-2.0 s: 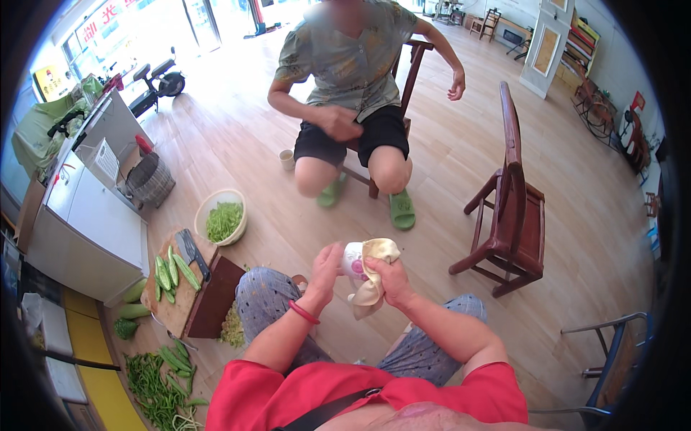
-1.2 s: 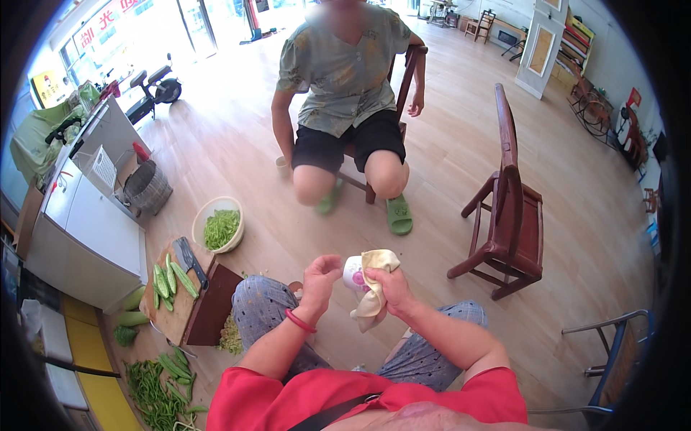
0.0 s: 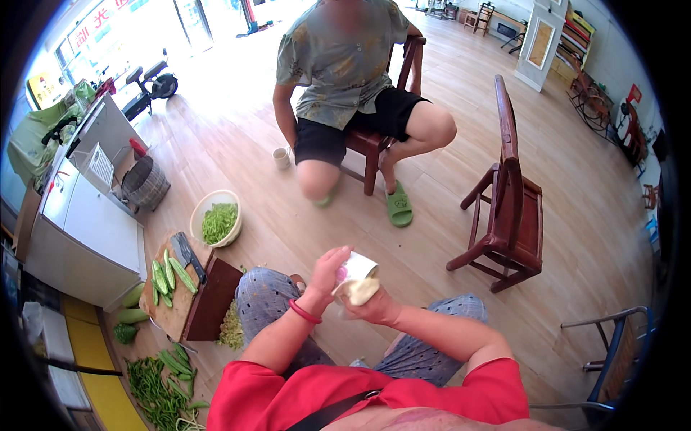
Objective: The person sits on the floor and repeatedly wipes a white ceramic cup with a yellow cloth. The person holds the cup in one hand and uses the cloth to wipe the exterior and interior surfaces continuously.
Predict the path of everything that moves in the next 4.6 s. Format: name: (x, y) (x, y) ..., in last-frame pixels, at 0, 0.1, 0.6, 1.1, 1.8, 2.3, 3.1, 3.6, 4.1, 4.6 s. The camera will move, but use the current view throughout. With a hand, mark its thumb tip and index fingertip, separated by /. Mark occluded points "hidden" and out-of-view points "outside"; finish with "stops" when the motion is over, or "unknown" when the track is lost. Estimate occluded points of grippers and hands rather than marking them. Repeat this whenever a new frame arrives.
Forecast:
white ceramic cup with pink flowers: (356, 269) (351, 271) (326, 284) (333, 277) (329, 265) (320, 260) (340, 267) (327, 262) (332, 285) (337, 270)
pale yellow cloth: (363, 292) (357, 295) (333, 310) (337, 304) (350, 277) (346, 278) (364, 268) (353, 263) (362, 276) (365, 268)
left hand: (345, 248)/(353, 248) (340, 248)/(349, 248) (317, 258)/(330, 257) (316, 248)/(334, 250) (320, 254)/(335, 251) (302, 245)/(319, 245) (320, 249)/(335, 248) (307, 245)/(326, 246) (316, 259)/(336, 264) (316, 264)/(331, 252)
right hand: (341, 297)/(336, 287) (337, 298)/(334, 288) (317, 311)/(309, 292) (318, 299)/(314, 280) (331, 280)/(331, 261) (333, 288)/(335, 272) (349, 279)/(346, 271) (339, 293)/(339, 271) (324, 313)/(318, 284) (330, 304)/(325, 285)

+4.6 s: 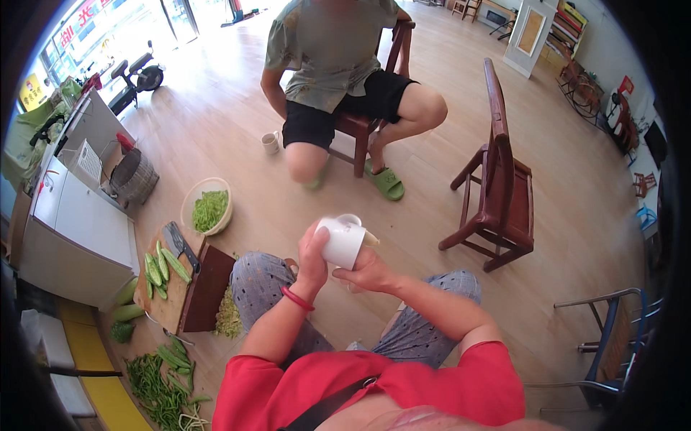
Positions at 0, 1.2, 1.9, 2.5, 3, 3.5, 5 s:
white ceramic cup with pink flowers: (342, 244) (353, 246) (357, 260) (353, 242) (352, 237) (353, 237) (290, 287)
pale yellow cloth: (369, 241) (350, 305) (384, 258) (378, 240) (375, 236) (375, 235) (293, 317)
left hand: (323, 236)/(335, 226) (341, 225)/(354, 230) (346, 239)/(359, 246) (342, 223)/(356, 229) (341, 220)/(353, 226) (342, 220)/(355, 226) (199, 352)/(205, 352)
right hand: (336, 279)/(330, 261) (347, 275)/(340, 255) (350, 284)/(345, 265) (347, 263)/(343, 245) (346, 258)/(342, 241) (347, 258)/(344, 240) (284, 279)/(290, 270)

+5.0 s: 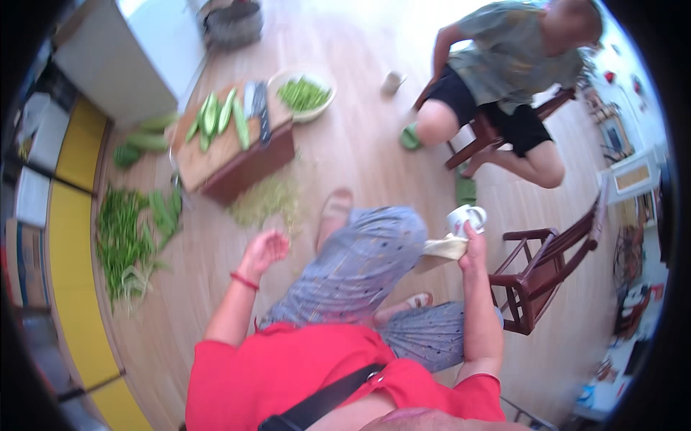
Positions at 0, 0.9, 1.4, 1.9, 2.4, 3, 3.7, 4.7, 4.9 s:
white ceramic cup with pink flowers: (465, 222) (529, 272) (555, 257) (524, 232) (522, 228) (519, 238) (523, 222) (521, 227) (523, 229)
pale yellow cloth: (443, 251) (507, 298) (538, 295) (535, 244) (535, 239) (532, 250) (510, 270) (511, 267) (514, 264)
left hand: (275, 221)/(284, 225) (417, 269)/(422, 267) (557, 256)/(552, 236) (531, 216)/(525, 218) (528, 213)/(520, 211) (519, 214)/(518, 219) (501, 180)/(501, 199) (510, 198)/(509, 199) (507, 202)/(507, 200)
right hand: (472, 213)/(473, 206) (532, 274)/(529, 264) (554, 266)/(548, 254) (512, 254)/(519, 232) (505, 252)/(512, 226) (509, 256)/(505, 242) (522, 233)/(512, 225) stops

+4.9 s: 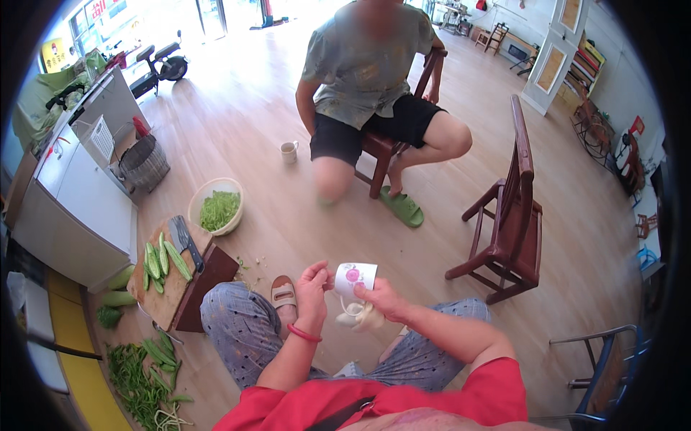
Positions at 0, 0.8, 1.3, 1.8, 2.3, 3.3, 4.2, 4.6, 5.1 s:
white ceramic cup with pink flowers: (355, 280) (361, 272) (365, 276) (368, 276) (353, 276) (356, 279) (358, 284) (368, 264) (366, 244)
pale yellow cloth: (363, 316) (369, 313) (372, 318) (373, 317) (362, 316) (361, 321) (369, 328) (384, 311) (375, 278)
left hand: (322, 268)/(325, 265) (326, 260)/(326, 259) (341, 270)/(339, 262) (361, 278)/(355, 255) (333, 269)/(345, 257) (339, 270)/(350, 263) (331, 270)/(352, 265) (346, 254)/(363, 253) (352, 235)/(362, 231)
right hand: (354, 289)/(349, 285) (360, 283)/(354, 278) (366, 284)/(360, 280) (366, 296)/(359, 287) (347, 302)/(342, 285) (350, 306)/(345, 289) (351, 316)/(344, 291) (362, 294)/(355, 270) (363, 266)/(356, 255)

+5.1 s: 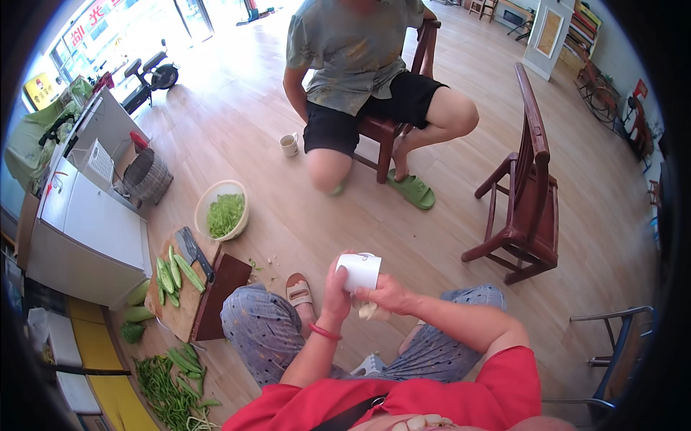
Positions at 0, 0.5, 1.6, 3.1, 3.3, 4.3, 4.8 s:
white ceramic cup with pink flowers: (358, 273) (360, 299) (341, 327) (333, 316) (326, 320) (330, 324) (332, 332)
pale yellow cloth: (370, 310) (387, 351) (377, 378) (336, 350) (360, 362) (362, 368) (322, 375)
left hand: (340, 266)/(354, 256) (341, 293)/(352, 284) (314, 312)/(336, 300) (316, 306)/(333, 302) (305, 304)/(324, 300) (311, 312)/(329, 306) (316, 331)/(326, 314)
right hand: (355, 299)/(349, 283) (355, 331)/(347, 310) (338, 355)/(330, 331) (333, 345)/(325, 319) (326, 345)/(318, 324) (327, 353)/(319, 331) (328, 355)/(325, 335)

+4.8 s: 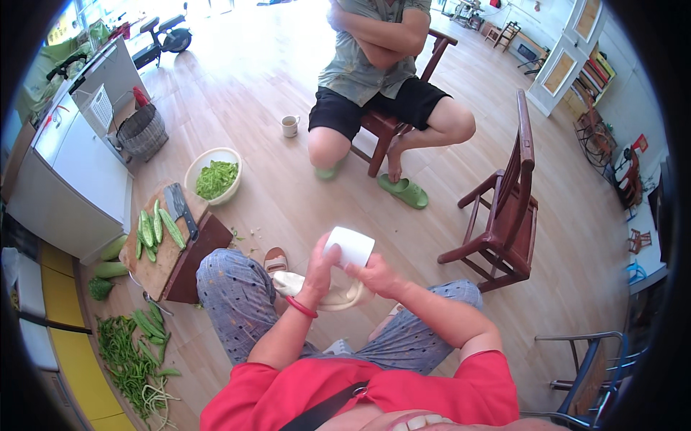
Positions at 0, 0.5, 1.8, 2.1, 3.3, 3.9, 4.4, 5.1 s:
white ceramic cup with pink flowers: (349, 249) (351, 255) (330, 257) (306, 250) (288, 240) (313, 236) (302, 235) (334, 234)
pale yellow cloth: (333, 295) (392, 307) (355, 235) (325, 236) (305, 229) (333, 210) (318, 221) (355, 219)
left hand: (336, 244)/(342, 235) (334, 238)/(350, 245) (307, 245)/(316, 254) (296, 246)/(309, 259) (280, 243)/(293, 262) (306, 240)/(310, 255) (306, 241)/(312, 255) (303, 225)/(305, 235)
right hand: (345, 269)/(339, 255) (350, 290)/(340, 260) (361, 232)/(352, 226) (322, 244)/(320, 228) (304, 243)/(306, 221) (340, 202)/(323, 200) (319, 226)/(309, 215) (362, 211)/(327, 215)

